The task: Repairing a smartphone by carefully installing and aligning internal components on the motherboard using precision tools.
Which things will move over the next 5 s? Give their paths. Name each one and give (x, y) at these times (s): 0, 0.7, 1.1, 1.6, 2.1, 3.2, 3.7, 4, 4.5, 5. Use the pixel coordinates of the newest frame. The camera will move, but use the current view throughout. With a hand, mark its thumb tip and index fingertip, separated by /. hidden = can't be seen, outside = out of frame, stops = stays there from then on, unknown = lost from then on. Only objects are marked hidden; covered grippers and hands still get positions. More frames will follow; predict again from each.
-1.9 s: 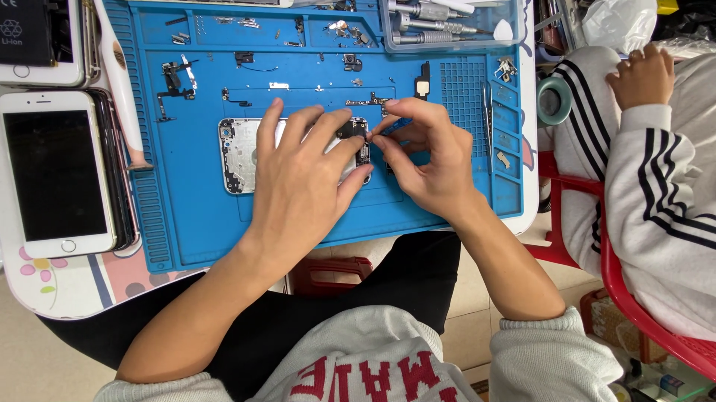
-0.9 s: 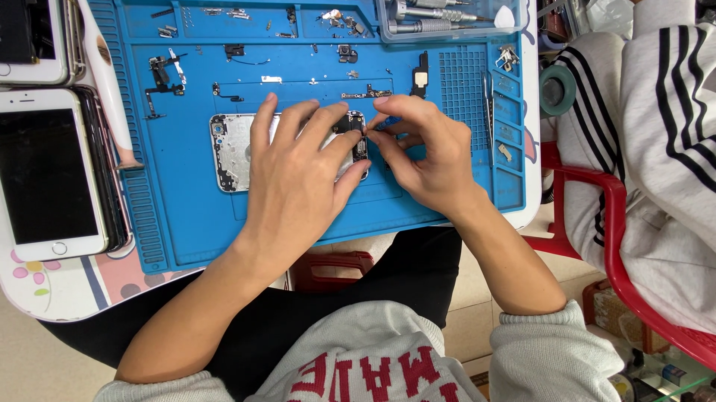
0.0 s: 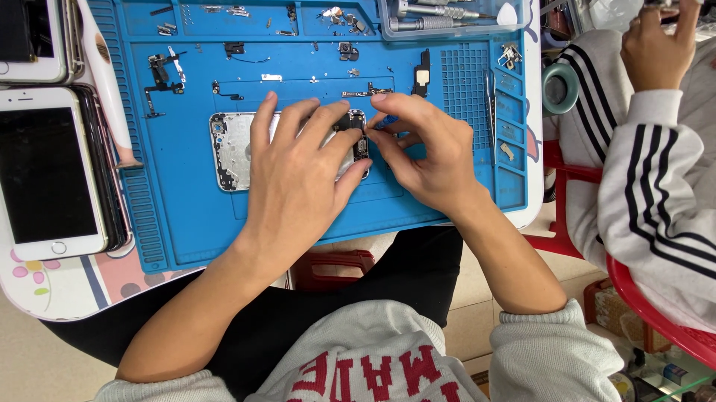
blue precision screwdriver: (384, 121) (380, 119) (382, 116) (374, 117) (379, 120) (397, 107) (393, 109) stops
left hand: (368, 162)/(357, 129) (367, 160)/(356, 134) (368, 159)/(354, 135) (367, 160)/(356, 133) (367, 161)/(356, 133) (366, 161)/(358, 118) (366, 160)/(357, 119) (365, 160)/(354, 131) (366, 167)/(354, 144) (368, 184)/(355, 143)
right hand: (374, 130)/(377, 102) (377, 121)/(376, 101) (388, 119)/(374, 92) (376, 120)/(376, 105) (378, 122)/(379, 103) (388, 107)/(396, 85) (383, 111)/(388, 88) (383, 110)/(385, 90) (384, 111)/(385, 95) (381, 112)/(381, 99)

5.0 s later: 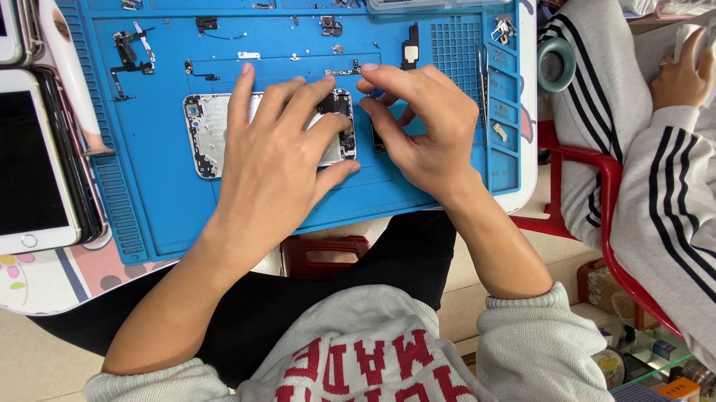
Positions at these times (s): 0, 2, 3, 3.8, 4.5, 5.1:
curved metal tweezers: (482, 87) (482, 87) (500, 203) (390, 205) (362, 212) (434, 167)
left hand: (357, 168)/(342, 125) (361, 163)/(346, 100) (362, 166)/(346, 102) (355, 167)/(346, 111) (352, 169)/(343, 115) (359, 165)/(348, 107)
right hand: (368, 91)/(367, 76) outside (491, 201)/(492, 171) (352, 209)/(353, 207) (324, 218)/(329, 213) (393, 164)/(391, 163)

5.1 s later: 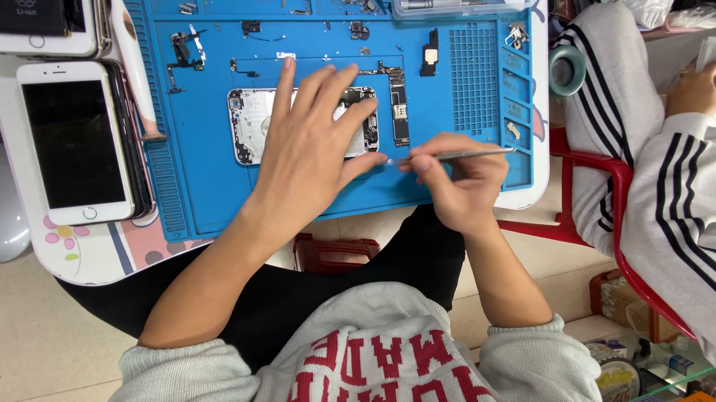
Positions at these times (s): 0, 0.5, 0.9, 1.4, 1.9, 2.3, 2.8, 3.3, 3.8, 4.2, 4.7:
curved metal tweezers: (453, 155) (464, 131) (465, 154) (450, 161) (450, 164) (453, 158) (455, 165) (454, 165) (456, 168) (459, 168) (470, 154)
left hand: (383, 157)/(375, 103) (389, 123)/(389, 140) (392, 120)/(386, 125) (391, 122)/(388, 125) (396, 126)/(392, 128) (394, 129)/(393, 129) (392, 140)/(393, 138) (392, 138)/(392, 139) (393, 140)/(393, 141) stops
right hand: (415, 153)/(414, 153) (429, 131)/(426, 135) (433, 143)/(438, 139) (415, 151)/(425, 141) (416, 151)/(426, 148) (422, 149)/(431, 143) (419, 153)/(427, 151) (419, 154)/(427, 153) (421, 159)/(428, 156) (424, 160)/(429, 157) (442, 150)/(433, 147)

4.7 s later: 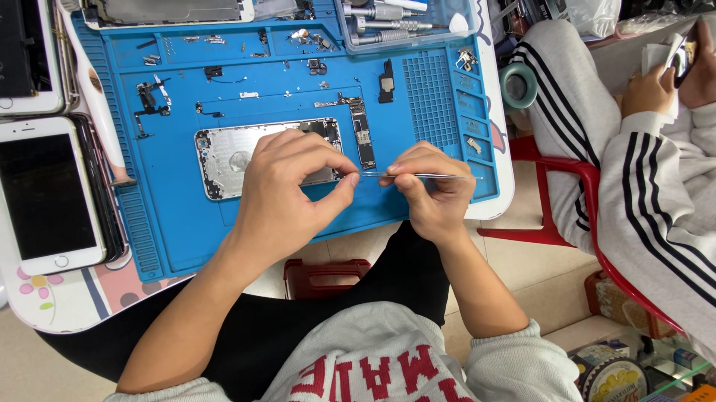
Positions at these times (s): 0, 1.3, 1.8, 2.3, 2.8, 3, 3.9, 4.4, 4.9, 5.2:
curved metal tweezers: (425, 175) (376, 148) (371, 145) (368, 140) (393, 150) (386, 156) (378, 159) stops
left hand: (353, 174)/(352, 175) (331, 168)/(328, 150) stops
right hand: (396, 174)/(389, 171) (356, 145)/(355, 150) (352, 145)/(353, 149) (348, 144)/(352, 146) (371, 143)/(366, 143) (364, 150)/(358, 153) (358, 151)/(351, 159) stops

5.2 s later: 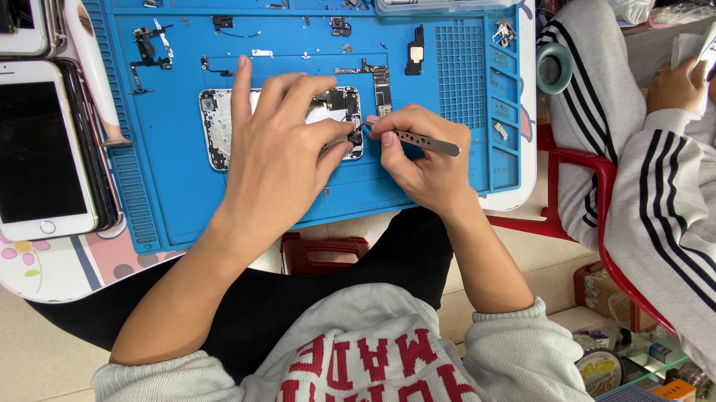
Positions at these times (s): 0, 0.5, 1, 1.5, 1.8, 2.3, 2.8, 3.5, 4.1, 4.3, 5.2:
blue precision screwdriver: hidden hidden hidden hidden hidden hidden hidden outside outside outside (406, 89)
curved metal tweezers: (413, 138) (415, 138) (414, 139) (414, 139) (415, 139) (512, 138) (489, 80) (491, 99) stops
right hand: (385, 127)/(377, 137) (387, 128)/(378, 137) (386, 128)/(379, 137) (386, 128)/(379, 137) (387, 128)/(379, 139) (479, 117)/(475, 106) (482, 106)/(484, 69) outside outside outside (386, 89)/(389, 67)

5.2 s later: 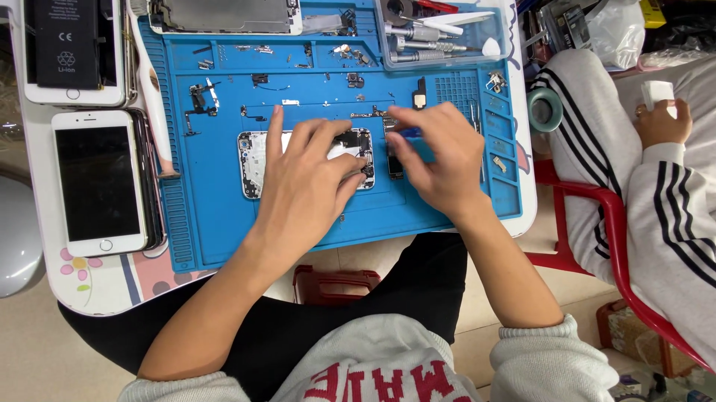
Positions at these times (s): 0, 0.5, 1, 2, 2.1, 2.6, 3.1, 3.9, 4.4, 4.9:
blue precision screwdriver: (407, 133) (393, 149) (395, 147) (390, 150) (390, 151) (387, 152) (411, 147) (416, 146) stops
left hand: (363, 176)/(363, 163) (364, 175)/(362, 162) (364, 176)/(361, 165) (362, 176)/(361, 164) (363, 176)/(360, 165) (362, 176)/(360, 166) (384, 174)/(375, 164) (378, 167)/(373, 168) (382, 168)/(373, 168) (380, 162)/(375, 168)
right hand: (391, 134)/(393, 116) (382, 152)/(388, 132) (382, 158)/(396, 131) (378, 158)/(389, 137) (379, 158)/(389, 137) (378, 157)/(390, 136) (394, 154)/(426, 132) (395, 156)/(424, 127) (396, 155)/(424, 126) (398, 155)/(430, 133)

